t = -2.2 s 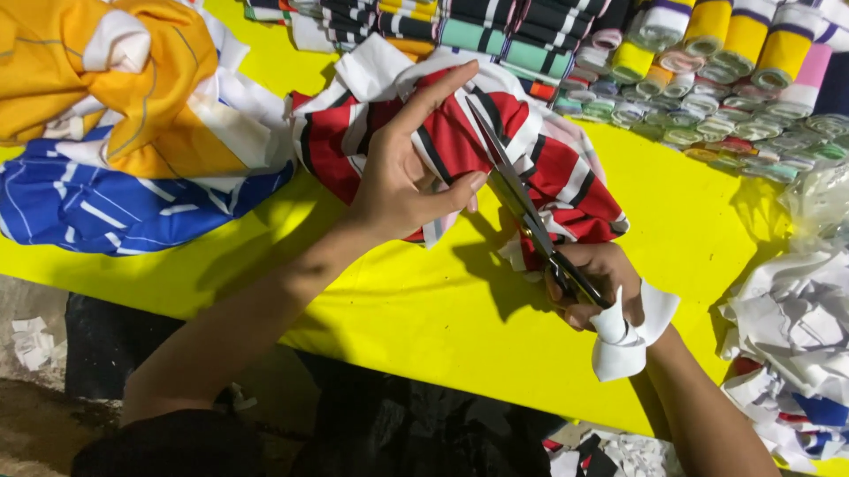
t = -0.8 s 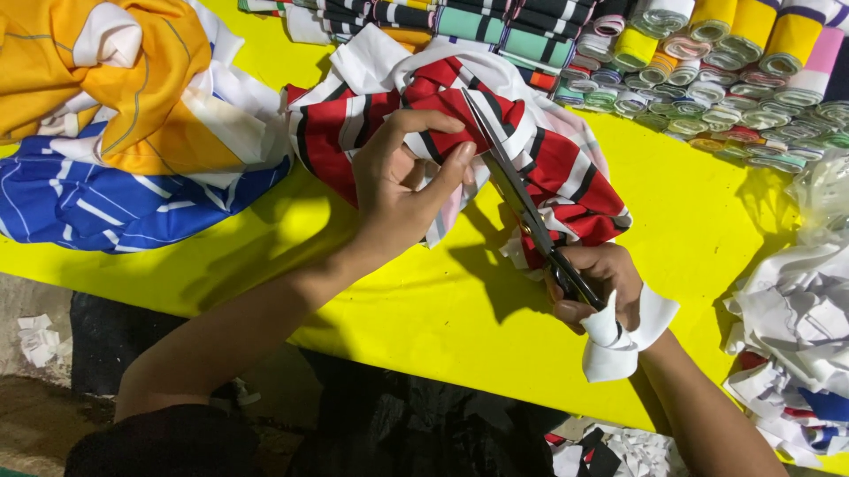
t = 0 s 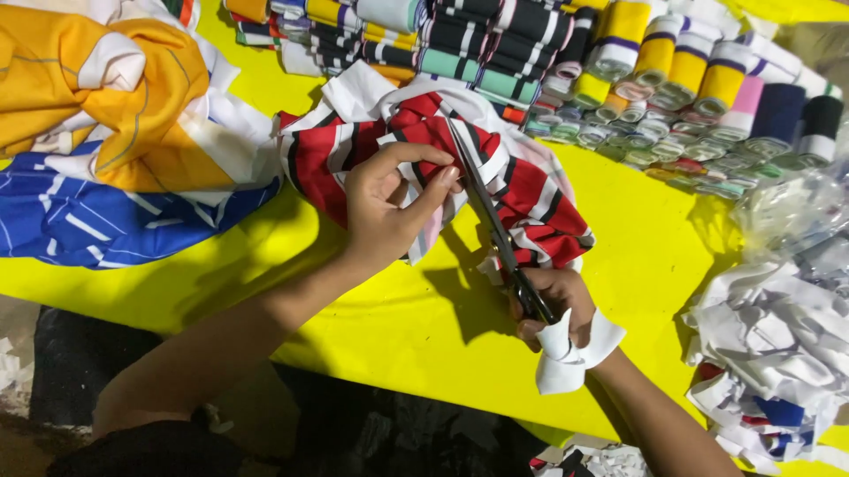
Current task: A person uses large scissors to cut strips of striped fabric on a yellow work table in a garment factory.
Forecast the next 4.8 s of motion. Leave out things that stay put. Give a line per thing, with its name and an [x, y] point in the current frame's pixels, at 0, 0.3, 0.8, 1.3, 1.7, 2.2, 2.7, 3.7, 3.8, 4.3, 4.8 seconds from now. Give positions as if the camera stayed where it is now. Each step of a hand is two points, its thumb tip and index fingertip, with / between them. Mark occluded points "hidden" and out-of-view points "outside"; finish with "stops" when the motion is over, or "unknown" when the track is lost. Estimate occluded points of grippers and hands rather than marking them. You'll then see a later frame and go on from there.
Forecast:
left hand: [458, 173]/[453, 157] [459, 176]/[455, 157] [459, 181]/[444, 164] [462, 187]/[448, 165] [462, 187]/[448, 165] [461, 189]/[445, 168] [463, 190]/[442, 173] [428, 156]/[407, 133] [439, 152]/[409, 114] [448, 178]/[427, 116] [454, 180]/[430, 119]

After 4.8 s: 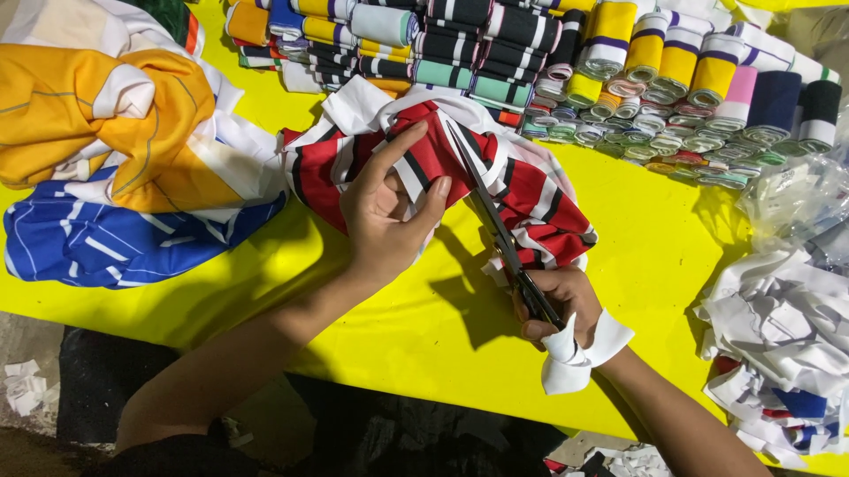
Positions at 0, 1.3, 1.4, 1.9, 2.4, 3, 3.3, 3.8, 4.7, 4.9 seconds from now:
left hand: [450, 187]/[422, 129] [460, 191]/[413, 123] [462, 193]/[416, 126] [467, 195]/[418, 125] [466, 198]/[414, 123] [469, 200]/[413, 123] [460, 198]/[401, 122] [409, 147]/[395, 101] [453, 184]/[419, 118] [455, 178]/[416, 108]
right hand: [526, 330]/[524, 318] [521, 322]/[525, 314] [521, 325]/[526, 317] [519, 325]/[526, 316] [522, 320]/[525, 317] [521, 311]/[529, 317] [521, 319]/[528, 321] [512, 319]/[535, 325] [523, 322]/[537, 320] [516, 310]/[536, 316]

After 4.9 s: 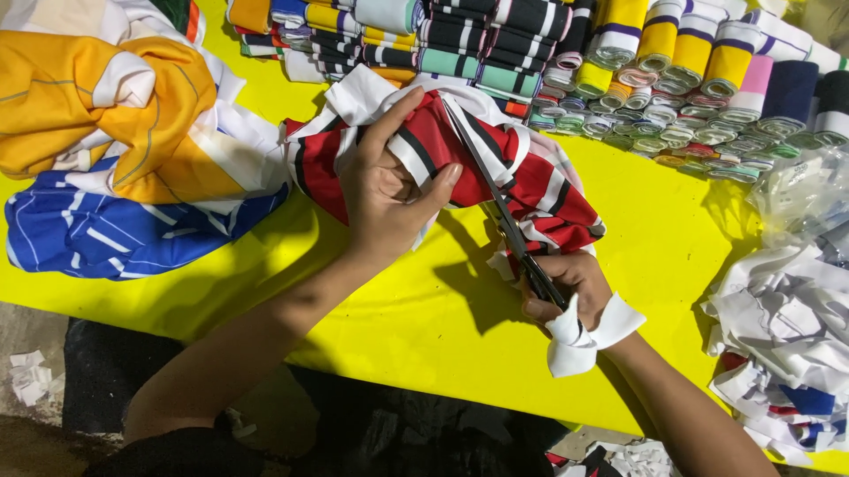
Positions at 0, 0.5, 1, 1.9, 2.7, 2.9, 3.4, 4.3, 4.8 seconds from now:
left hand: [458, 169]/[419, 96] [464, 157]/[421, 83] [463, 159]/[419, 86] [435, 129]/[433, 83] [463, 165]/[438, 88] [463, 168]/[443, 92] [465, 167]/[443, 92] [464, 172]/[436, 97] [463, 176]/[437, 107]
right hand: [519, 304]/[540, 310] [522, 294]/[544, 297] [522, 293]/[499, 257] [531, 299]/[551, 304] [545, 314]/[545, 308] [534, 308]/[550, 312] [531, 312]/[543, 309] [529, 312]/[541, 313] [612, 324]/[546, 312]

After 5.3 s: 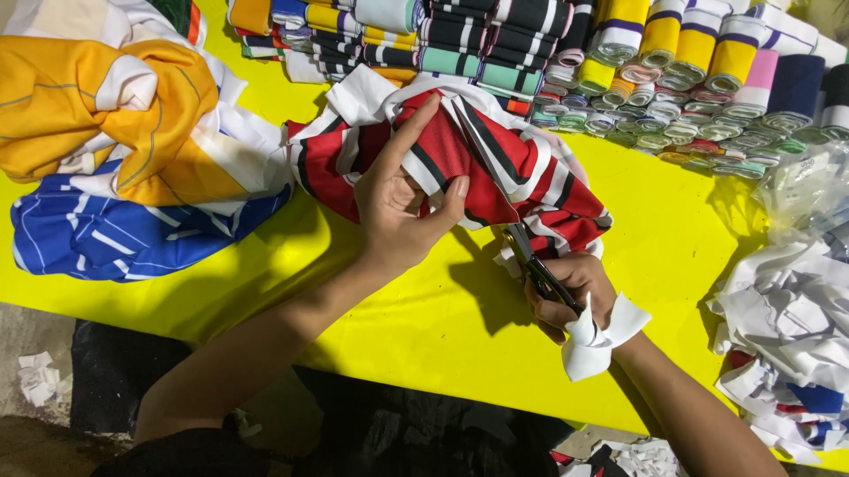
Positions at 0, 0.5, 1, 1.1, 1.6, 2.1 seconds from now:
large tailor scissors with black handles: [520, 238] [517, 241] [516, 245] [518, 246] [532, 236] [546, 228]
red, white and black striped fabric garment: [452, 152] [451, 154] [452, 156] [451, 156] [456, 141] [467, 132]
left hand: [462, 177]/[435, 108] [463, 175]/[435, 107] [394, 125]/[424, 78] [398, 123]/[417, 68] [428, 152]/[409, 134] [459, 193]/[467, 206]
right hand: [536, 306]/[542, 311] [523, 303]/[542, 315] [527, 315]/[547, 318] [528, 315]/[554, 316] [547, 316]/[558, 317] [565, 304]/[572, 311]

